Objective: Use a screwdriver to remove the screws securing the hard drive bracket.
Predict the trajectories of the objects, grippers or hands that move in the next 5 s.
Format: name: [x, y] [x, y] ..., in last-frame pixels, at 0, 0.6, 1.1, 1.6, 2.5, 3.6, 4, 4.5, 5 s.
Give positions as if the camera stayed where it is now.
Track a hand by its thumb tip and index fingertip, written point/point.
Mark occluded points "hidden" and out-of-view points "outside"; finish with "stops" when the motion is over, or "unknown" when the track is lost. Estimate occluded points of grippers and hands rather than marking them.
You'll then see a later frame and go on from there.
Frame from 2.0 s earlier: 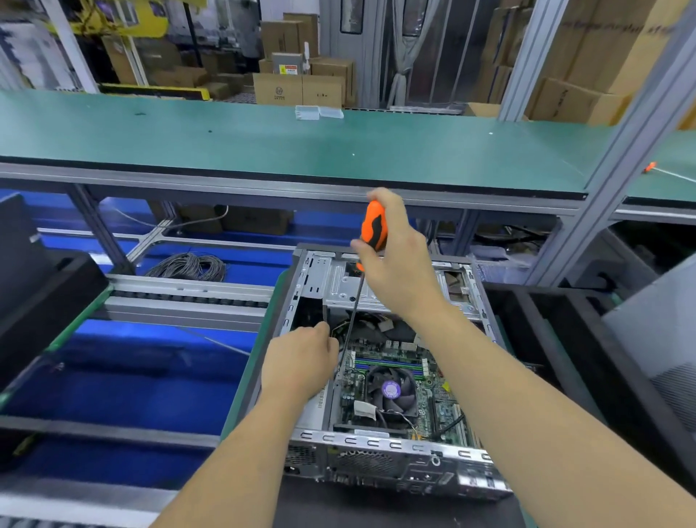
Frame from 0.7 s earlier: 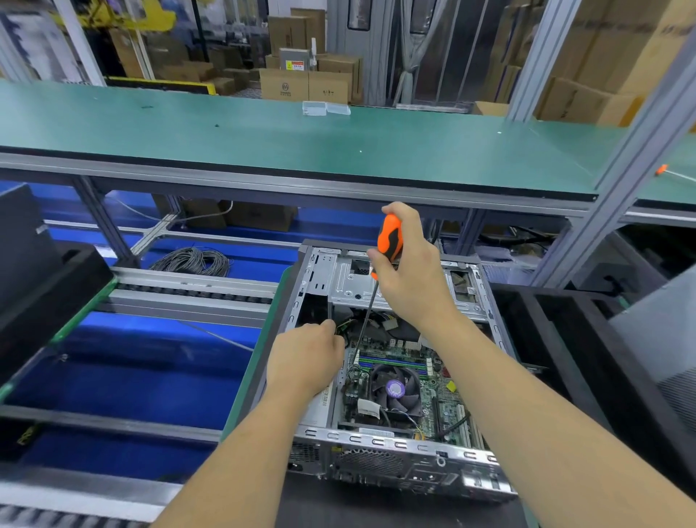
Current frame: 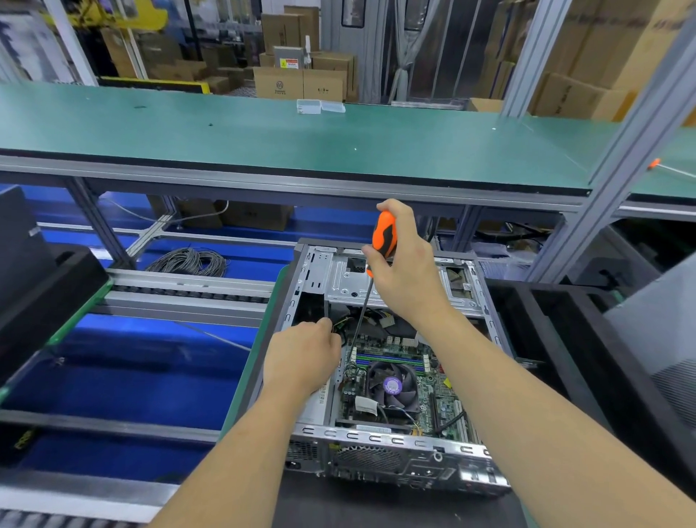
orange and black long screwdriver: [376, 256] [374, 253] [372, 253] [371, 251] [357, 266] [354, 265] [351, 263] [357, 266] [357, 263]
left hand: [324, 334]/[316, 349] [323, 333]/[315, 348] [324, 334]/[315, 348] [324, 332]/[316, 348] [325, 332]/[317, 349] [360, 291]/[350, 317] [357, 302]/[345, 321] [360, 306]/[348, 324] [360, 306]/[350, 322]
right hand: [366, 248]/[378, 210] [362, 247]/[373, 206] [361, 248]/[371, 207] [359, 247]/[370, 206] [335, 225]/[361, 227] [344, 260]/[345, 235] [345, 248]/[331, 224] [342, 251]/[355, 229] [339, 237]/[365, 227]

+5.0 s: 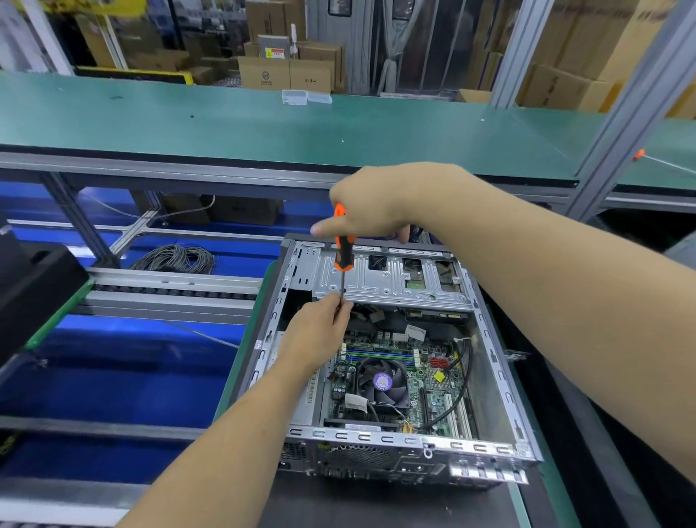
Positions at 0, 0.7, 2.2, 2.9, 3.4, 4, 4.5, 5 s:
orange and black long screwdriver: [344, 258] [346, 259] [345, 244] [345, 238] [343, 239] [368, 224] [457, 167] [514, 150]
left hand: [348, 303]/[338, 319] [348, 304]/[337, 322] [337, 300]/[338, 316] [336, 299]/[337, 316] [336, 299]/[335, 317] [326, 293]/[333, 310] [344, 303]/[349, 317] [378, 317]/[395, 329]
right hand: [324, 232]/[351, 221] [321, 237]/[344, 216] [336, 245]/[342, 190] [337, 239]/[342, 185] [333, 240]/[340, 184] [361, 214]/[380, 157] [453, 149]/[491, 75] [513, 120]/[569, 33]

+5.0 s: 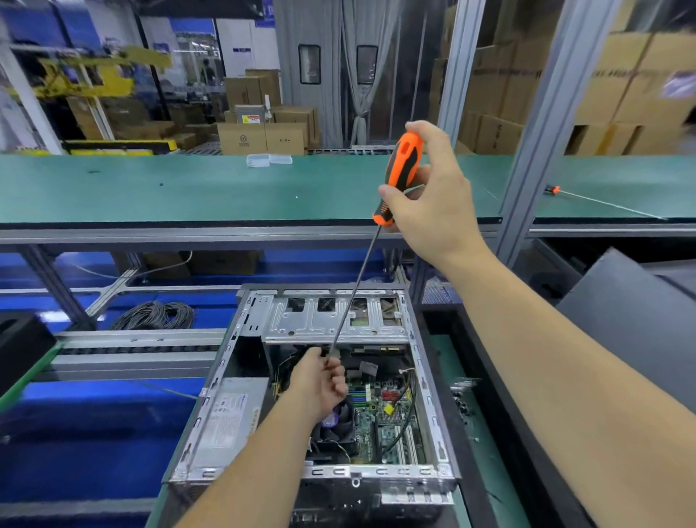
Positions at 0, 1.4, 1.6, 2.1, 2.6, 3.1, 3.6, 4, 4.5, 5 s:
orange and black long screwdriver: [387, 209] [388, 290] [388, 289] [388, 290] [389, 289] [386, 290] [384, 307] [372, 307] [376, 304] [378, 305]
left hand: [323, 357]/[335, 366] [270, 355]/[261, 382] stops
right hand: [382, 188]/[406, 127] [381, 286]/[389, 241] [381, 285]/[390, 241] [381, 284]/[387, 243] [384, 281]/[390, 243] [381, 283]/[386, 242] [365, 258]/[390, 273] [349, 275]/[367, 279] [364, 288]/[364, 279] [374, 297]/[370, 283]

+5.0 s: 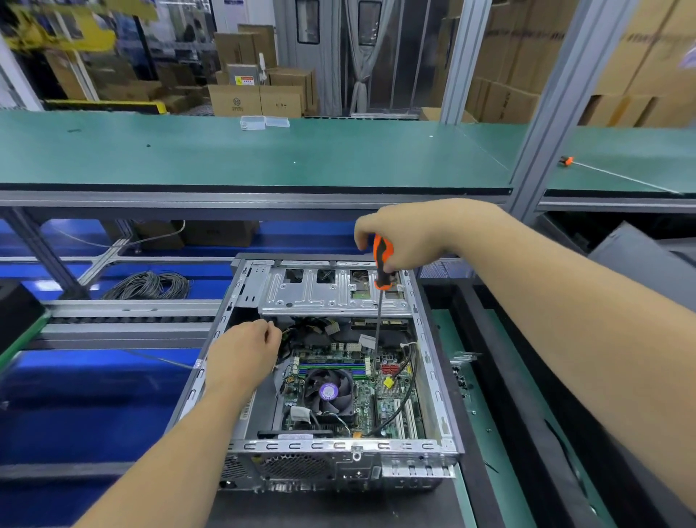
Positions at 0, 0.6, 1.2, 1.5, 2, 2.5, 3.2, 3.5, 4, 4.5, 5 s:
orange and black long screwdriver: [383, 275] [393, 274] [391, 275] [390, 272] [387, 271] [391, 275] [388, 267] [390, 268] [388, 269] [386, 264] [411, 213]
left hand: [268, 329]/[257, 354] [267, 329]/[256, 354] [268, 329]/[257, 354] [268, 329]/[257, 355] [267, 326]/[257, 353] [267, 326]/[259, 353] [340, 372]/[345, 355] [338, 369]/[347, 360] [334, 370]/[340, 363] [335, 370]/[340, 364] [330, 362]/[343, 359]
right hand: [379, 267]/[375, 251] [374, 256]/[394, 254] [371, 264]/[391, 248] [371, 253]/[392, 246] [360, 249]/[389, 245] [371, 260]/[390, 246] [370, 234]/[375, 215] [377, 236]/[383, 209] [371, 243]/[378, 214] [380, 257]/[382, 205] [404, 194]/[426, 132]

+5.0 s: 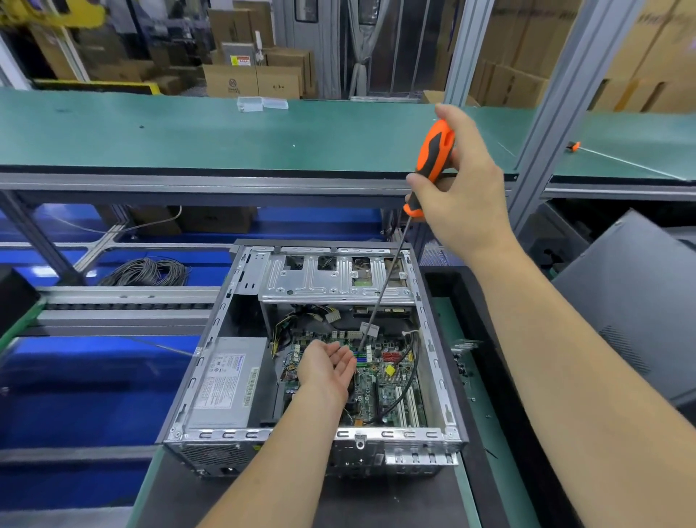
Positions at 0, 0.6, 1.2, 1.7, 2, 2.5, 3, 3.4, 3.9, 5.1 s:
orange and black long screwdriver: [419, 197] [431, 183] [430, 248] [428, 251] [424, 254] stops
left hand: [331, 349]/[345, 347] [342, 348]/[349, 357] [338, 364]/[345, 352] [341, 358]/[350, 350] stops
right hand: [412, 177]/[437, 110] [417, 162]/[436, 90] [422, 245]/[432, 197] [421, 248]/[431, 200] [417, 250]/[426, 203] [413, 253]/[417, 207] stops

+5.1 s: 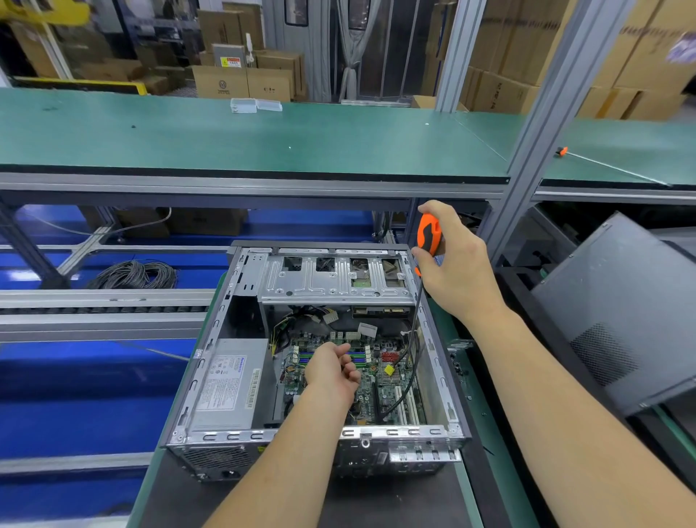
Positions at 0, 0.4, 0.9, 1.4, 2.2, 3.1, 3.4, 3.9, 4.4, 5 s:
orange and black long screwdriver: [423, 255] [424, 255] [424, 255] [432, 268] [416, 274] [434, 271] [430, 265] stops
right hand: [414, 252]/[421, 209] [415, 251]/[421, 209] [415, 253]/[421, 211] [406, 209]/[449, 228] [402, 267]/[414, 249] [412, 252]/[439, 246] [420, 254]/[428, 247] [424, 255]/[419, 245] [426, 249]/[421, 245] [402, 251]/[425, 242]

